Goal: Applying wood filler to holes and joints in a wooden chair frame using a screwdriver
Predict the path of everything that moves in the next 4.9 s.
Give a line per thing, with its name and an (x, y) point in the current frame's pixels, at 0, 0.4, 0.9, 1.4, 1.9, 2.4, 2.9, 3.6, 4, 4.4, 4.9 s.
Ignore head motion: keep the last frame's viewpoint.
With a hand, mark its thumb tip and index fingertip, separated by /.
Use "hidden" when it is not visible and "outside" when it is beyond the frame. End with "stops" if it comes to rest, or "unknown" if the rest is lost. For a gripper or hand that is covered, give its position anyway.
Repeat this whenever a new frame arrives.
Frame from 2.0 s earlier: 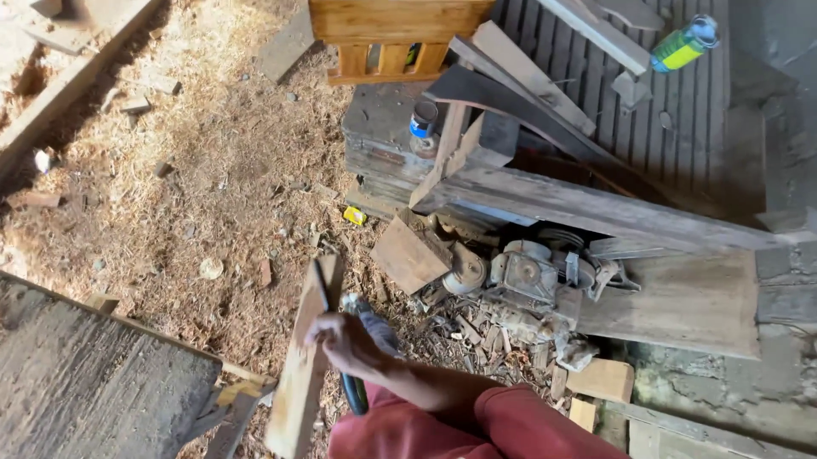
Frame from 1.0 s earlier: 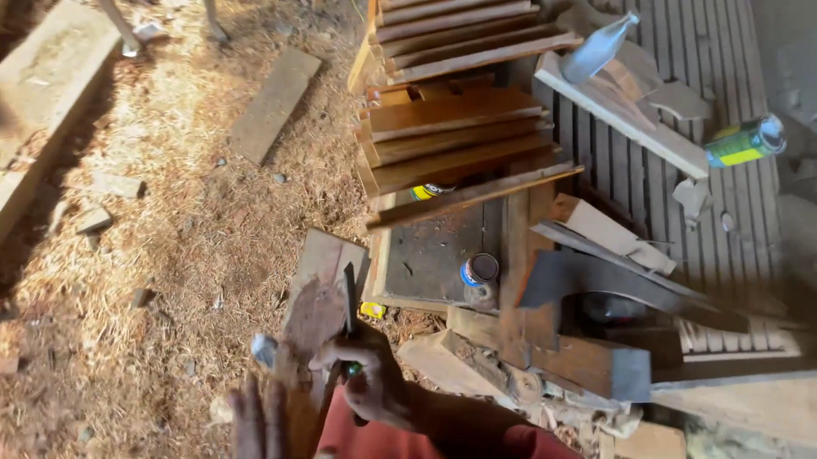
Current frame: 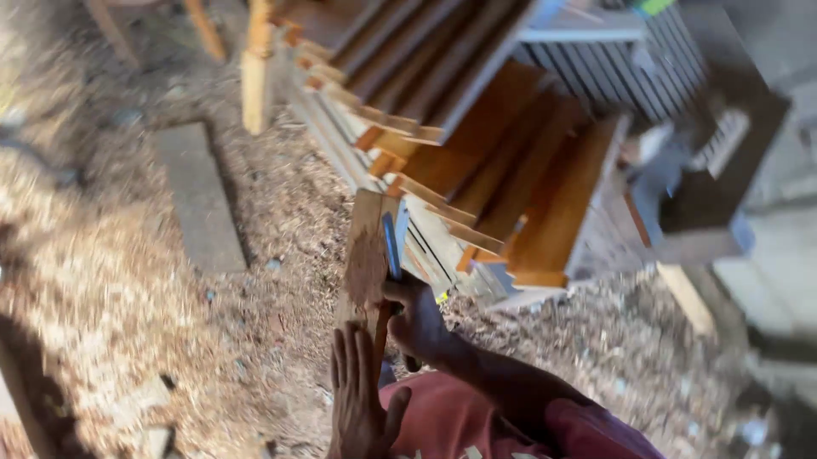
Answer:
short wooden board with filler stain: (368, 287) (521, 327) (702, 440) outside outside outside outside outside outside outside outside
flat-bladed tool with green and black handle: (398, 287) (579, 368) outside outside outside outside outside outside outside outside outside
left hand: (407, 389)/(362, 334) (491, 399)/(499, 362) outside/(670, 435) outside/(710, 449) outside outside outside outside outside outside outside
right hand: (407, 325)/(374, 311) (565, 401)/(549, 367) outside outside outside outside outside outside outside outside outside

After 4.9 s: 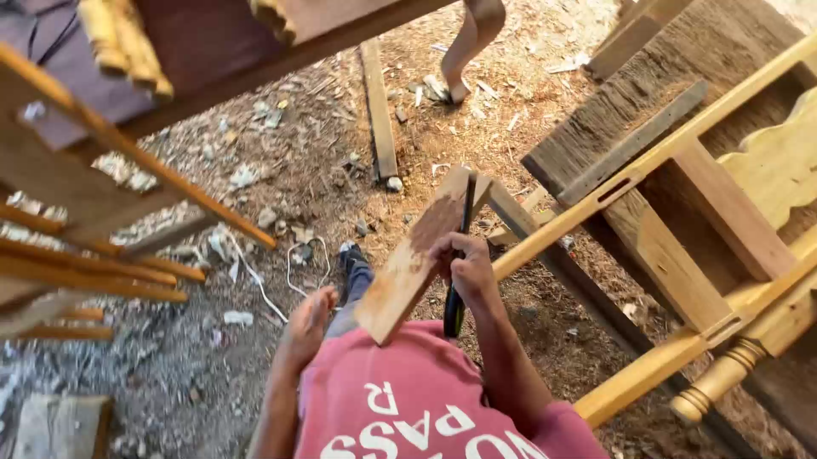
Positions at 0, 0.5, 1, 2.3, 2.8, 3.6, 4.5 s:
short wooden board with filler stain: (419, 255) (419, 96) outside outside stops
flat-bladed tool with green and black handle: (461, 258) (447, 123) (522, 10) outside outside outside outside
left hand: (325, 305)/(337, 299) (388, 129)/(381, 97) outside outside outside outside outside
right hand: (456, 277)/(430, 260) (440, 128)/(427, 95) (523, 20)/outside outside outside outside outside

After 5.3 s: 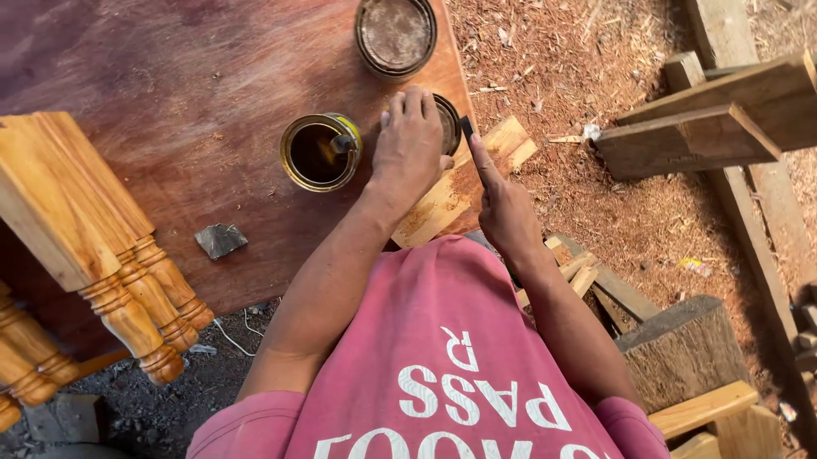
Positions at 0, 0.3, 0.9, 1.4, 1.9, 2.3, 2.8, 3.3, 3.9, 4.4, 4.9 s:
flat-bladed tool with green and black handle: (490, 191) (489, 192) (498, 180) (512, 172) (509, 165) (511, 148) (510, 141) (500, 158) (497, 159) stops
yellow and green Boysen can with brush: (322, 152) (322, 152) (322, 152) (322, 152) (322, 152) (322, 152) (322, 152) (322, 152) (288, 138) (134, 105) (130, 106)
left hand: (451, 167)/(425, 93) (448, 164)/(425, 95) (447, 164)/(425, 93) (447, 168)/(426, 94) (446, 167)/(426, 91) (446, 170)/(425, 92) (443, 168)/(427, 90) (381, 196)/(365, 179) (316, 151)/(215, 138) (160, 100)/(39, 133) (448, 164)/(395, 98)
right hand: (497, 199)/(474, 136) (491, 193)/(472, 135) (498, 184)/(480, 126) (508, 178)/(477, 119) (508, 172)/(472, 113) (512, 151)/(469, 101) (510, 143)/(462, 93) (495, 161)/(449, 110) (507, 162)/(457, 104) (494, 155)/(455, 104) (494, 162)/(457, 108)

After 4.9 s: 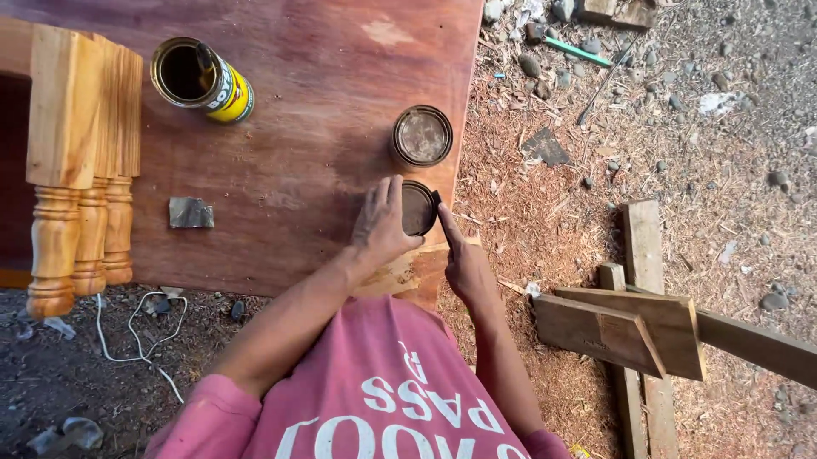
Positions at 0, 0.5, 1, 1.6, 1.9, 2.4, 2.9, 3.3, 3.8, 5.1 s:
flat-bladed tool with green and black handle: (453, 249) (451, 260) (445, 262) (438, 260) (437, 259) (446, 258) (452, 220) (449, 220) (450, 217) (462, 198)
small can of reddish filler: (410, 209) (403, 213) (402, 214) (399, 216) (398, 217) (392, 213) stops
round lid with reddish-purple underside: (412, 208) (412, 208) (412, 208) (402, 216) (393, 213) (314, 193) stops
left hand: (418, 241)/(402, 175) (410, 250)/(417, 188) (409, 243)/(424, 188) (411, 241)/(419, 193) (401, 228)/(405, 186) (294, 180)/(286, 179) (430, 164)/(435, 100) (431, 166)/(435, 104) stops
right hand: (452, 254)/(442, 202) (446, 265)/(434, 209) (443, 261)/(440, 215) (437, 261)/(433, 217) (436, 261)/(434, 216) (440, 258)/(447, 203) (453, 215)/(455, 157) (452, 207)/(451, 151) (451, 219)/(456, 160) (464, 199)/(460, 143)

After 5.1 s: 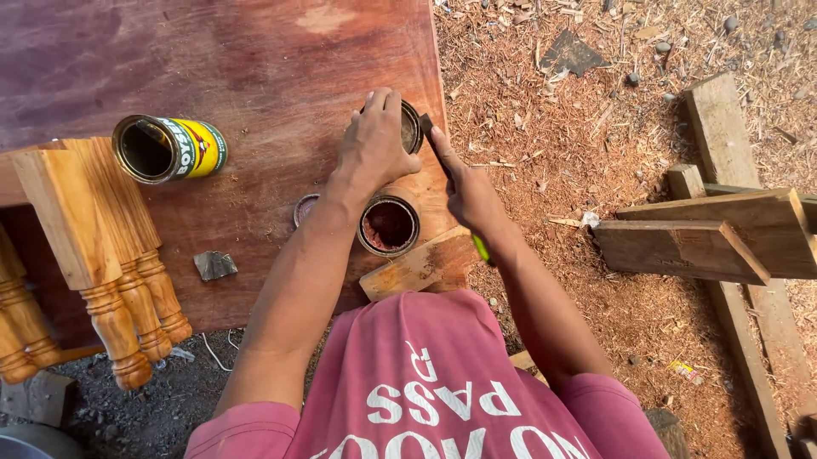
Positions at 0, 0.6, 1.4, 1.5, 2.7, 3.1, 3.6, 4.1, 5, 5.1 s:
flat-bladed tool with green and black handle: (456, 186) (447, 186) (441, 194) (441, 204) (437, 239) (445, 244) (450, 245) (452, 247) (456, 251) (463, 263)
round lid with cream underside: (403, 128) (397, 134) (294, 118) (287, 138) (304, 161) stops
left hand: (416, 162)/(397, 97) (399, 167)/(407, 110) (283, 136)/(288, 88) (261, 136)/(280, 116) (408, 258)/(389, 197) (412, 264)/(391, 199) stops
right hand: (459, 185)/(435, 127) (443, 188)/(429, 128) (447, 199)/(422, 136) (444, 218)/(429, 154) (400, 230)/(398, 227) (404, 231)/(403, 232) (415, 229)/(399, 232) (417, 228)/(420, 234) (441, 242)/(411, 239) (461, 256)/(428, 247)

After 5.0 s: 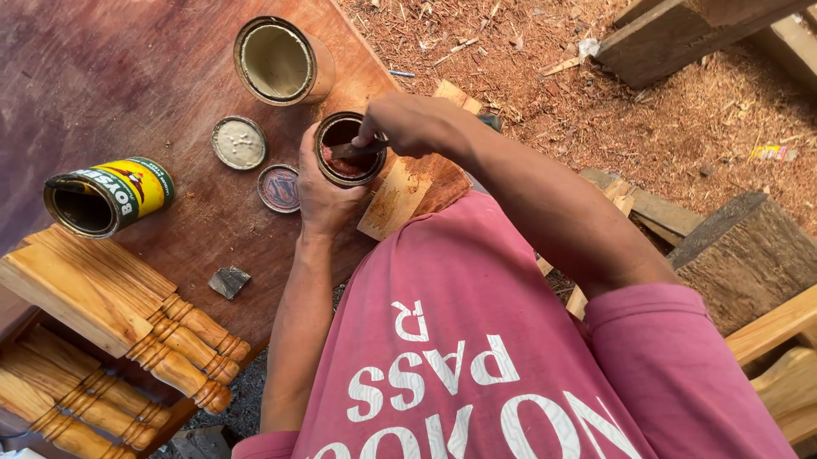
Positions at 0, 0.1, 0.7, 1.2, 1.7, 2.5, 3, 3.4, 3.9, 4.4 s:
short wooden board with filler stain: (414, 171) (414, 171) (420, 165) (440, 173) (408, 206) (402, 194) (400, 191) stops
flat-bladed tool with green and black handle: (411, 136) (422, 144) (484, 263) (555, 362) (545, 314) (482, 223) (492, 222) (486, 236) (428, 197) (428, 171)
left hand: (381, 174)/(317, 120) (379, 176)/(317, 121) (403, 225)/(386, 208) (464, 196)/(408, 141) (383, 208)/(383, 221) (402, 225)/(390, 188) (400, 226)/(387, 185) (385, 211)/(336, 179) (373, 182)/(320, 119) (383, 180)/(351, 133)
right hand: (390, 136)/(358, 150) (415, 138)/(377, 148) (517, 281)/(460, 238) (582, 402)/(558, 317) (564, 345)/(551, 263) (486, 240)/(462, 201) (500, 228)/(474, 201) (493, 240)/(492, 185) (463, 225)/(404, 177) (394, 181)/(391, 186)

